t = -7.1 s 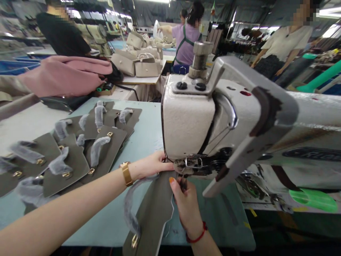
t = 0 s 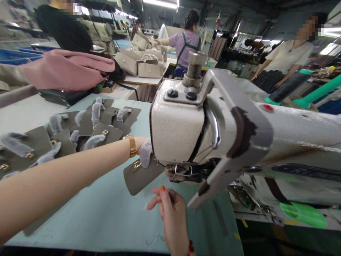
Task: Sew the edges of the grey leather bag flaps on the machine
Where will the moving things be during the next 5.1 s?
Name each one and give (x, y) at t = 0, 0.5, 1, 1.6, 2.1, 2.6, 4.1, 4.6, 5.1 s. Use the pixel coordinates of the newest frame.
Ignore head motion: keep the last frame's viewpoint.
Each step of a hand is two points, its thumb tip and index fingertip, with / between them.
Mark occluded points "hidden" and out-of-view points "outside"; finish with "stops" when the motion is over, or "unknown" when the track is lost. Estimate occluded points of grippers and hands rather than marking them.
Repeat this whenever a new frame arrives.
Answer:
grey leather bag flap with wrapped handle: hidden hidden (152, 184) (157, 188) (156, 186) (156, 186) (159, 183) (160, 180) (164, 186)
small dark thread snips: (172, 198) (169, 207) (182, 204) (182, 193) (179, 190) (178, 191) (178, 189) (179, 193) (194, 187)
right hand: (164, 184)/(154, 190) (159, 197)/(150, 206) (173, 194)/(164, 215) (168, 186)/(170, 201) (166, 184)/(167, 197) (166, 185)/(168, 198) (168, 180)/(170, 194) (171, 187)/(171, 202) (184, 185)/(181, 189)

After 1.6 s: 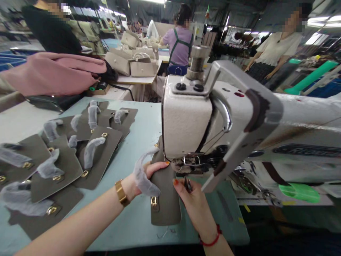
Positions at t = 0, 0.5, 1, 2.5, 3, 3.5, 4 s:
grey leather bag flap with wrapped handle: (164, 183) (163, 181) (163, 181) (165, 178) (166, 176) (170, 181) (172, 184)
small dark thread snips: (188, 186) (185, 183) (184, 184) (184, 182) (185, 186) (199, 179) (200, 178)
left hand: (168, 165)/(172, 166) (168, 165)/(172, 163) (169, 165)/(175, 164) (169, 161)/(171, 164) (168, 165)/(173, 165) (177, 175)/(172, 166) (177, 173)/(170, 163)
right hand: (175, 180)/(178, 194) (173, 179)/(175, 191) (173, 180)/(175, 191) (174, 175)/(176, 187) (177, 181)/(178, 195) (190, 178)/(187, 182) (189, 175)/(194, 187)

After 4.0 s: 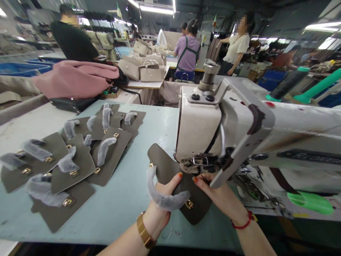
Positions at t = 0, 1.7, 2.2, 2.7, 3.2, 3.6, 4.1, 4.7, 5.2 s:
grey leather bag flap with wrapped handle: (178, 185) (165, 170) (165, 172) (166, 172) (166, 167) (163, 165) (162, 160) (157, 170) (158, 168)
small dark thread snips: (206, 181) (192, 190) (194, 201) (196, 198) (190, 205) (187, 210) (186, 211) (190, 207) (188, 182)
left hand: (183, 174)/(177, 165) (159, 168)/(164, 167) (173, 186)/(169, 202) (174, 189)/(166, 206) (174, 182)/(170, 197) (175, 172)/(170, 186) (174, 167)/(166, 182) (177, 176)/(179, 178) (150, 183)/(150, 167)
right hand: (194, 178)/(200, 189) (181, 182)/(187, 197) (182, 194)/(180, 211) (184, 189)/(187, 212) (185, 189)/(181, 203) (178, 202)/(175, 215) (178, 204)/(176, 217) (182, 200)/(181, 216) (181, 173)/(179, 189)

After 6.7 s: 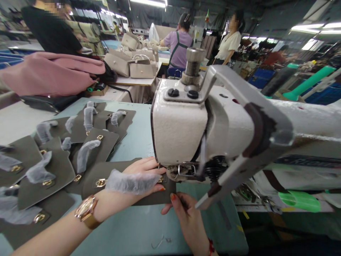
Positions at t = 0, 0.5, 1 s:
grey leather bag flap with wrapped handle: (131, 183) (131, 173) (140, 171)
small dark thread snips: (183, 203) (184, 189) (184, 185)
left hand: (163, 185)/(166, 177) (165, 169)/(165, 169) (158, 158)/(153, 157)
right hand: (173, 192)/(165, 211) (174, 180)/(164, 192) (174, 174)/(163, 184)

